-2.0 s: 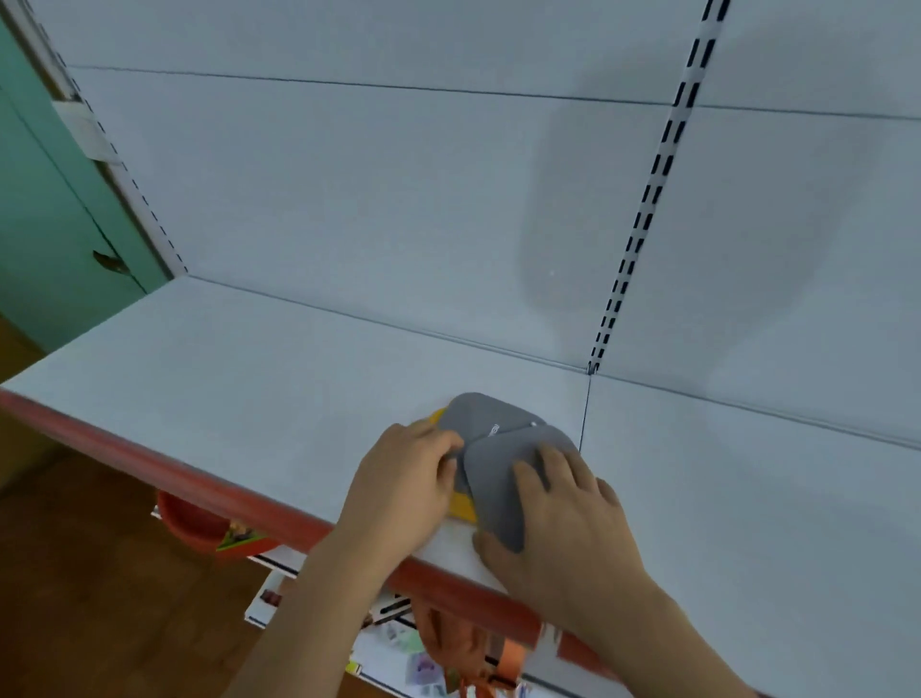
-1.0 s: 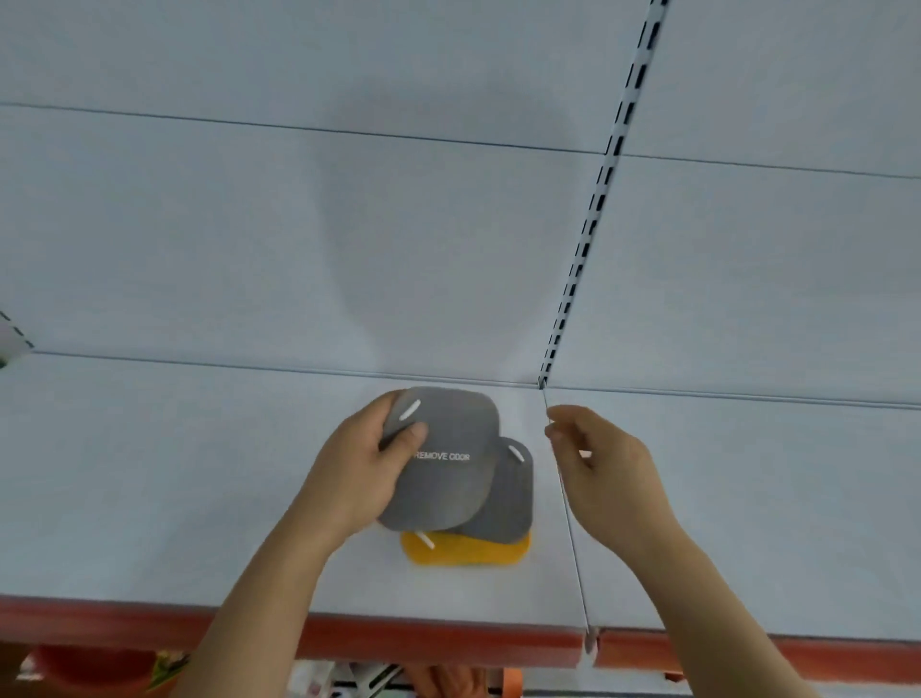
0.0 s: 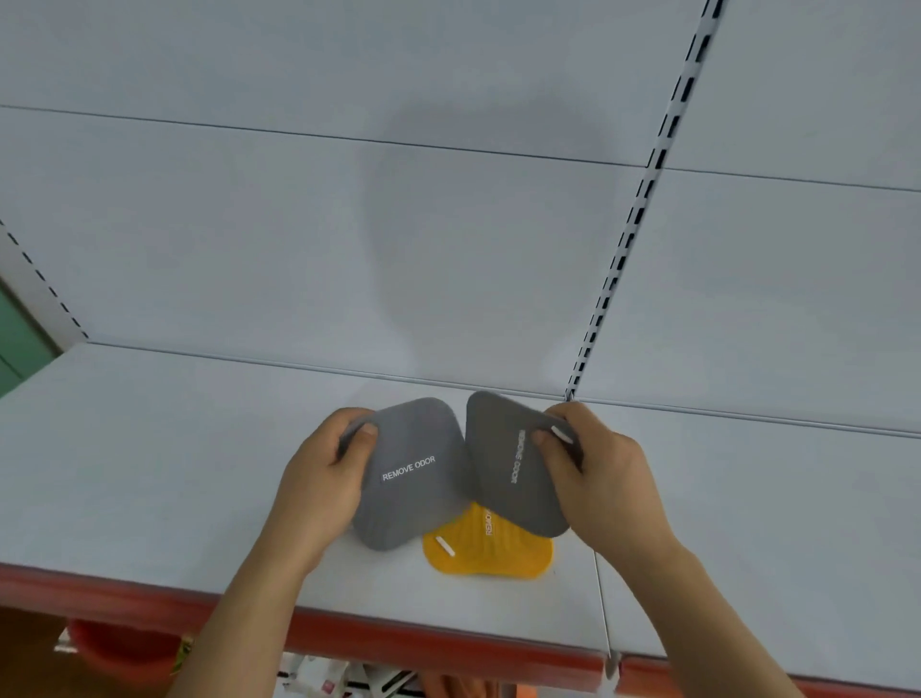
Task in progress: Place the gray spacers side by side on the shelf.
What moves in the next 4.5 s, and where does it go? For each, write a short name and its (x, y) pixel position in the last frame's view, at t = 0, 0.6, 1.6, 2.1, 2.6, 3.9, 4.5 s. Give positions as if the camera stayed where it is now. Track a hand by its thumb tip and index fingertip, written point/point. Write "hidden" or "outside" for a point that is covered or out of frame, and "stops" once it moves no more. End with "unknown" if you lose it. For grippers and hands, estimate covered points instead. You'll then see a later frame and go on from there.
gray square silicone spacer: (407, 472) (622, 494) outside outside outside outside outside
gray square silicone spacer: (517, 461) (819, 537) outside outside outside outside outside
left hand: (368, 428)/(384, 432) (606, 453)/(613, 438) outside outside outside outside outside
right hand: (548, 439)/(542, 435) (847, 536)/(836, 515) outside outside outside outside outside

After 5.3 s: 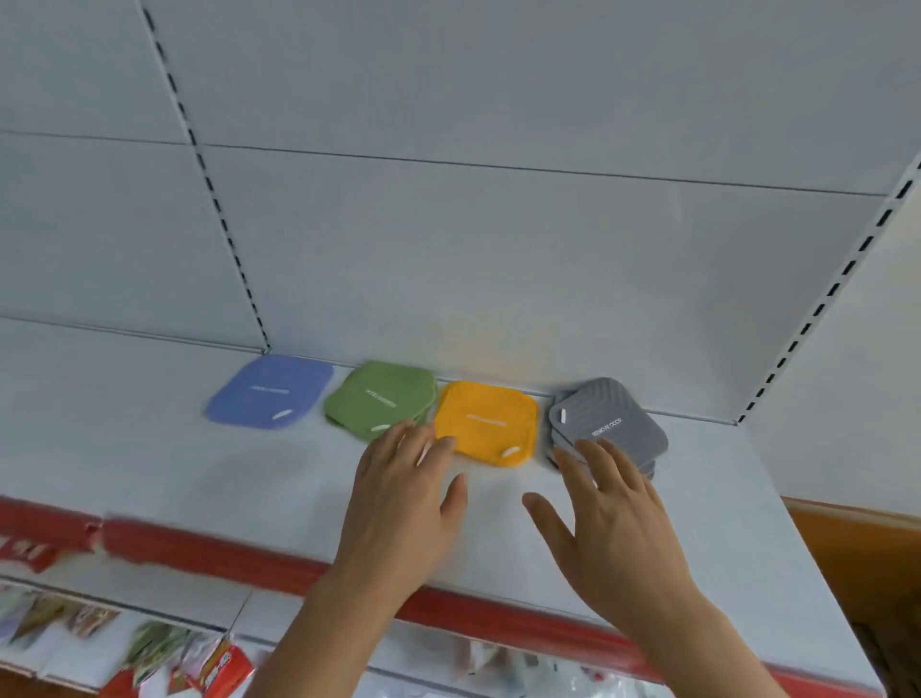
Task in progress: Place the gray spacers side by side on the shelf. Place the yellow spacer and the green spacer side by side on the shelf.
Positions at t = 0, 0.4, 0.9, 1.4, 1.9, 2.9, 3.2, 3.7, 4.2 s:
left hand: (458, 479)/(447, 454) (110, 573)/(126, 565) outside outside outside outside outside outside outside
right hand: (533, 499)/(562, 467) (213, 560)/(274, 524) outside outside outside outside outside outside outside

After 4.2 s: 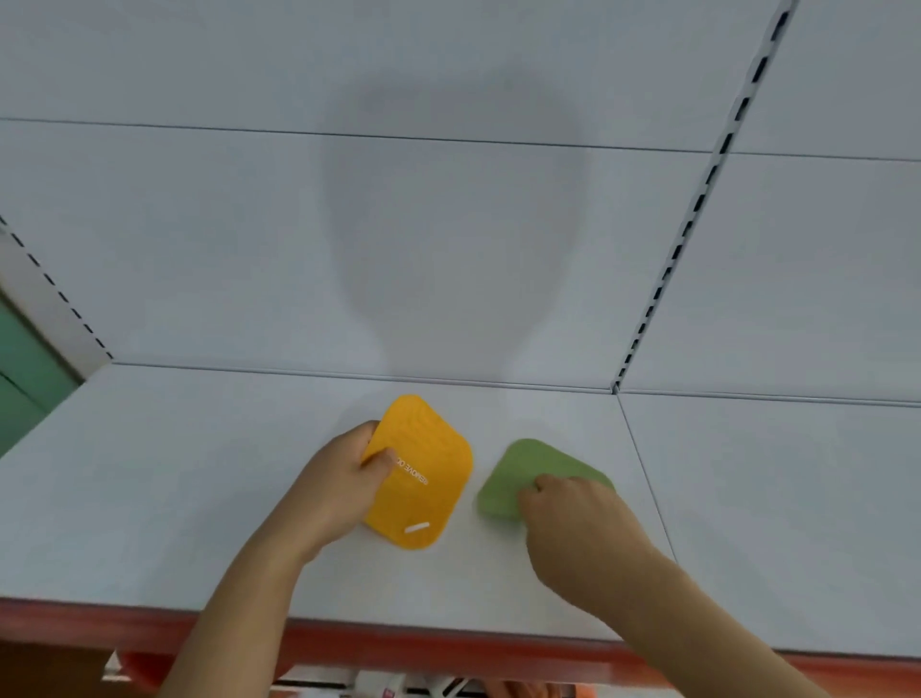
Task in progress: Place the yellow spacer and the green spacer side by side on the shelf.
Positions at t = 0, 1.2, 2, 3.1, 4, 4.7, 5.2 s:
yellow square silicone spacer: (414, 472) (505, 456) outside outside outside outside outside
green square silicone spacer: (535, 479) (642, 530) outside outside outside outside outside
left hand: (392, 448)/(405, 448) (483, 430)/(500, 417) outside outside outside outside outside
right hand: (550, 530)/(541, 534) (703, 546)/(650, 512) outside outside outside outside outside

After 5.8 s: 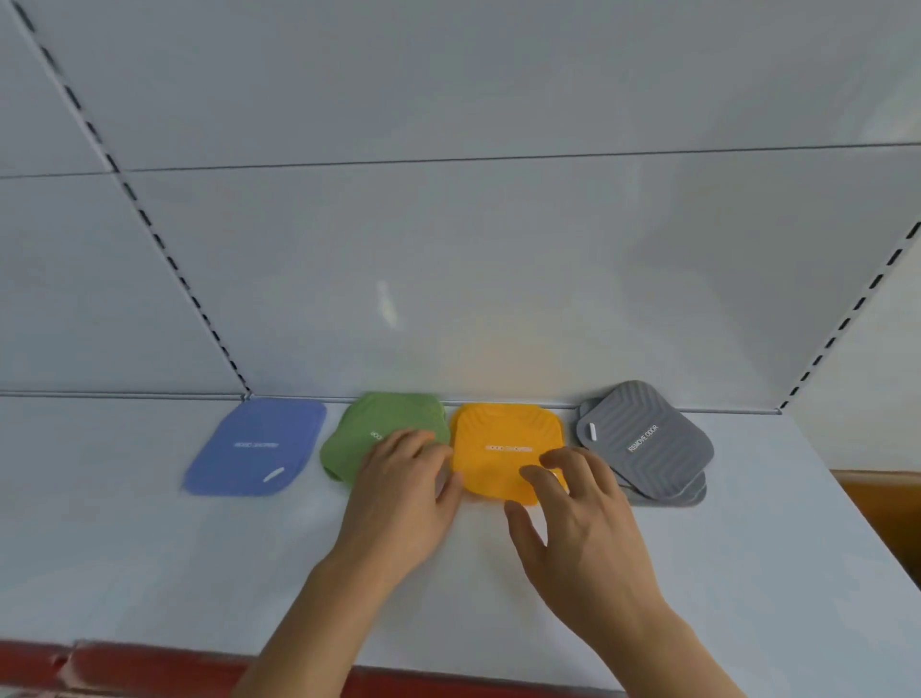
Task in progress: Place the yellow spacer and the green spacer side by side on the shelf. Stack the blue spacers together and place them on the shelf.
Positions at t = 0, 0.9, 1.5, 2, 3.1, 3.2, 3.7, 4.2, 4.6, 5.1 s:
blue square silicone spacer: (256, 446) (256, 446) (218, 435) (214, 464) (99, 464) (105, 458) (158, 388) (104, 389) (74, 392) (125, 371)
blue square silicone spacer: hidden hidden (171, 417) (171, 417) (219, 434) (216, 434) (125, 415) (66, 454) (42, 457) (84, 386)
left hand: (459, 475)/(444, 471) (232, 473)/(202, 478) (174, 447)/(172, 444) (167, 429)/(175, 401) (66, 436)/(86, 424) (67, 431)/(90, 419) (126, 414)/(147, 394) (68, 415)/(89, 400) (41, 421)/(56, 406) (81, 395)/(118, 381)
right hand: (517, 507)/(531, 484) (276, 534)/(310, 524) (277, 460)/(288, 420) (235, 442)/(224, 438) (243, 459)/(264, 467) (254, 443)/(267, 456) (120, 448)/(123, 443) (273, 440)/(307, 418) (264, 438)/(310, 410) (170, 410)/(164, 405)

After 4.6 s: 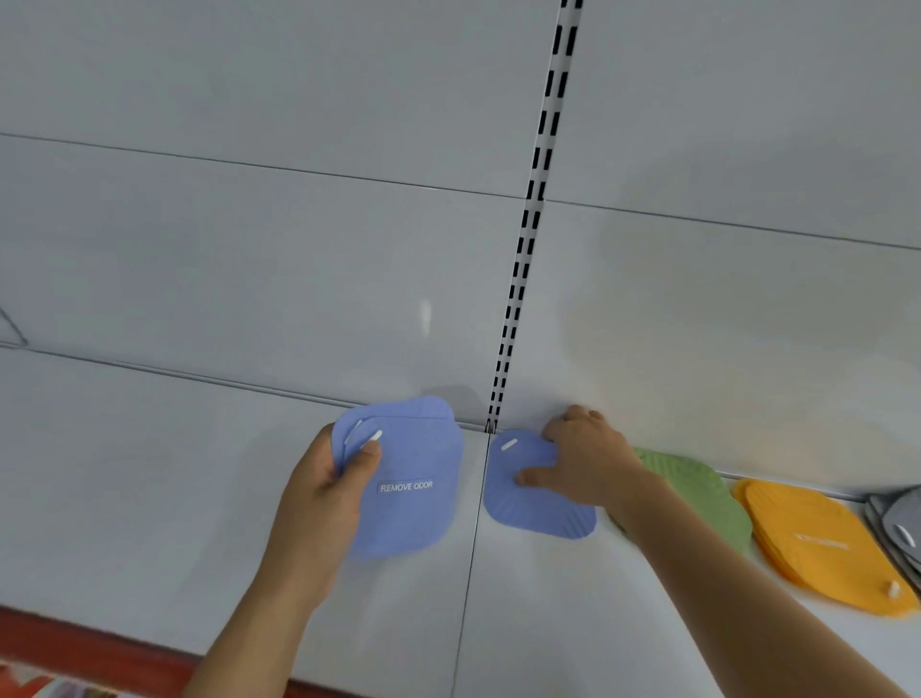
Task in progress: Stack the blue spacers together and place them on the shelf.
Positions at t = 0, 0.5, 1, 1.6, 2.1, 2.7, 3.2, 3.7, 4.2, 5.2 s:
blue square silicone spacer: (396, 412) (463, 400) (542, 424) (528, 465) (544, 473) (554, 461) (554, 468) (542, 463) (538, 477) hidden
blue square silicone spacer: (401, 486) (474, 420) (539, 441) (534, 471) (549, 477) (558, 466) (558, 472) (546, 461) (542, 475) hidden
blue square silicone spacer: (538, 484) (554, 436) (612, 446) (597, 449) (587, 469) (584, 464) (575, 472) (556, 457) (549, 471) (544, 473)
left hand: (375, 441)/(382, 425) (447, 425)/(461, 411) (477, 415)/(512, 431) (518, 452)/(529, 444) (506, 478)/(516, 465) (496, 486)/(521, 459) (495, 495)/(523, 450) (489, 463)/(491, 465) (489, 462)/(492, 457) (525, 525)/(492, 493)
right hand: (519, 479)/(545, 451) (526, 454)/(519, 446) (579, 473)/(568, 464) (557, 475)/(588, 422) (573, 495)/(581, 480) (586, 499)/(587, 482) (587, 522)/(590, 498) (591, 497)/(580, 480) (589, 513)/(591, 479) (550, 529)/(582, 519)

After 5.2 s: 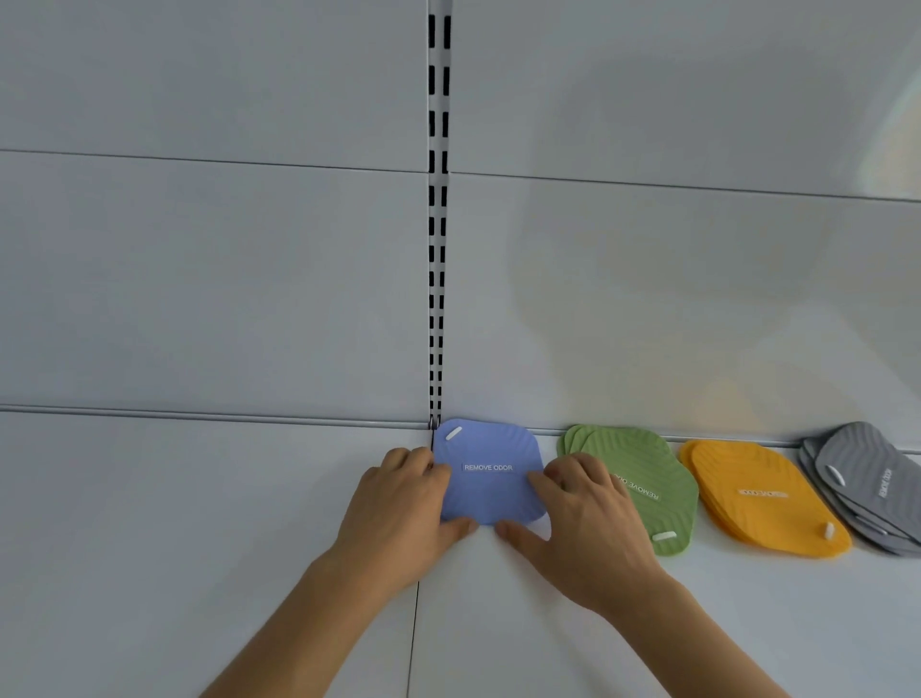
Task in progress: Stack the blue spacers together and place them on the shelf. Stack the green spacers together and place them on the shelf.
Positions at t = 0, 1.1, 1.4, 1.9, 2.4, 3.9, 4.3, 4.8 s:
green square silicone spacer: (638, 485) (638, 485) (638, 485) (664, 491) (680, 464) (579, 457) (593, 431) (606, 420)
green square silicone spacer: hidden hidden hidden (637, 444) (637, 444) (634, 480) (608, 487) (610, 479)
left hand: (477, 524)/(442, 494) (595, 501)/(560, 502) (594, 493)/(565, 486) (644, 484)/(643, 481) (636, 483)/(629, 464) (544, 450)/(569, 431) (585, 454)/(609, 439) (591, 460)/(589, 429)
right hand: (502, 525)/(536, 506) (638, 520)/(643, 509) (639, 525)/(647, 517) (679, 476)/(660, 429) (718, 426)/(714, 421) (649, 445)/(646, 458) (632, 456)/(618, 450) (653, 457)/(649, 444)

